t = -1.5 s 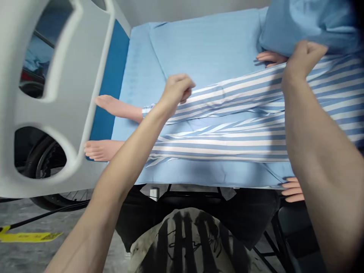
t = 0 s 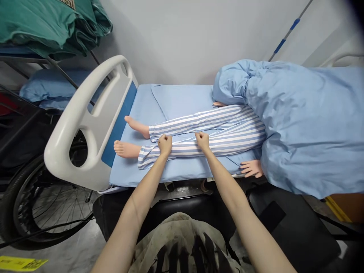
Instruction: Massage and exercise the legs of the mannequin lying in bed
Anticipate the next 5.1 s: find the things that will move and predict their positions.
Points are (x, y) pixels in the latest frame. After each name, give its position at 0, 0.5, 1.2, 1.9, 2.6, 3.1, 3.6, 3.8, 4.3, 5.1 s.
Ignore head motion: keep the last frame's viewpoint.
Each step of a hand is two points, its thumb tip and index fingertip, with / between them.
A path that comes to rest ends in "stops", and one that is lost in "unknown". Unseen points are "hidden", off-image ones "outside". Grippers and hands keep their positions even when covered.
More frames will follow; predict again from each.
left hand: (170, 137)/(168, 141) (189, 136)/(188, 140) (208, 134)/(206, 139) (219, 130)/(216, 135) (221, 130)/(219, 139) (199, 132)/(195, 142) unknown
right hand: (197, 131)/(201, 137) (205, 130)/(210, 134) (212, 131)/(216, 135) (228, 128)/(233, 133) (246, 125)/(249, 129) (244, 127)/(246, 131) (240, 128)/(243, 132) (239, 127)/(245, 131) (168, 133)/(175, 137) (176, 130)/(181, 137)

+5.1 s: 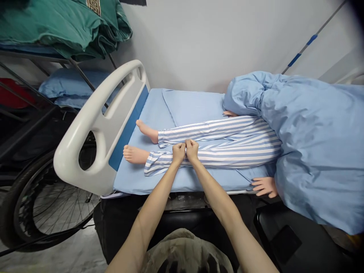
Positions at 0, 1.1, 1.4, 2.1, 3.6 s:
left hand: (186, 143)/(182, 150) (202, 143)/(197, 150) (205, 143)/(200, 150) (223, 144)/(217, 151) (249, 141)/(245, 145)
right hand: (187, 138)/(191, 145) (214, 141)/(219, 147) (220, 143)/(224, 150) (236, 137)/(238, 145) (262, 136)/(260, 145)

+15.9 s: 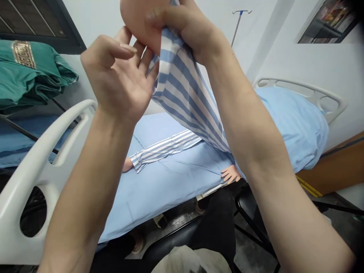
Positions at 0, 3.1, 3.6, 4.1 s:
mannequin leg in striped pajamas: (196, 102) (153, 134) (166, 174) (166, 174)
left hand: (112, 70)/(146, 45) (80, 124)/(98, 108) (110, 200)/(115, 198) (117, 205)/(120, 202)
right hand: (188, 4)/(168, 8) (113, 89)/(106, 87) (121, 199)/(121, 186) (121, 201)/(123, 189)

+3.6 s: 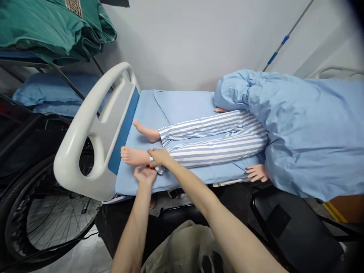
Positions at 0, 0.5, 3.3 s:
left hand: (141, 163)/(145, 162) (145, 168)/(147, 166) (144, 164)/(148, 161)

